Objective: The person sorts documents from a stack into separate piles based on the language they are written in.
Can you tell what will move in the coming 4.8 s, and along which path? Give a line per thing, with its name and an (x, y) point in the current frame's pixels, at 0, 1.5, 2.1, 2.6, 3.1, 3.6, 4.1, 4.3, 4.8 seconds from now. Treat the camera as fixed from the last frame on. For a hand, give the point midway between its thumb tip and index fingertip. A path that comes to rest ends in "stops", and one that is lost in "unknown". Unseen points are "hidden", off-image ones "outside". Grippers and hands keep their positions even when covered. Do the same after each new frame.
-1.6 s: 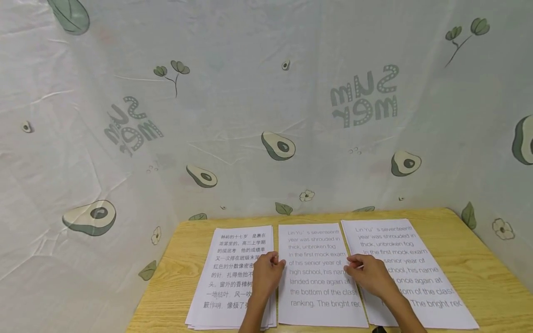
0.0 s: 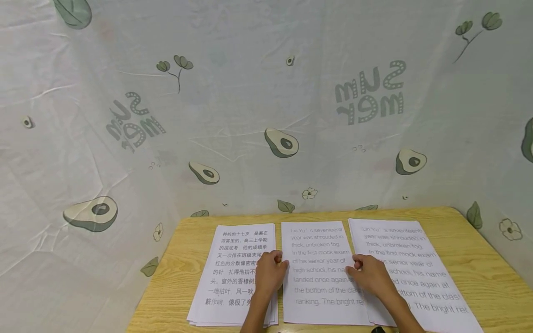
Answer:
white sheet with English text: (320, 270) (319, 270) (320, 267) (319, 264) (319, 257) (344, 260) (369, 261) (376, 262) (391, 266)
left hand: (290, 258) (288, 257) (289, 254) (286, 250) (286, 241) (308, 244) (332, 244) (339, 245) (353, 248)
right hand: (355, 263) (354, 260) (354, 257) (356, 251) (357, 245) (380, 243) (404, 245) (412, 247) (429, 250)

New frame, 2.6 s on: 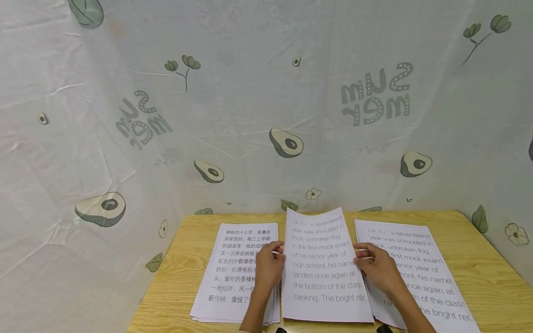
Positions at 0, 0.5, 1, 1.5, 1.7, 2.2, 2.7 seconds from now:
white sheet with English text: (321, 265) (321, 258) (346, 261) (372, 263) (379, 264) (394, 268) (408, 271)
left hand: (289, 250) (288, 241) (311, 244) (335, 245) (342, 246) (356, 250) (368, 253)
right hand: (359, 252) (360, 246) (384, 245) (408, 247) (415, 250) (433, 254) (444, 256)

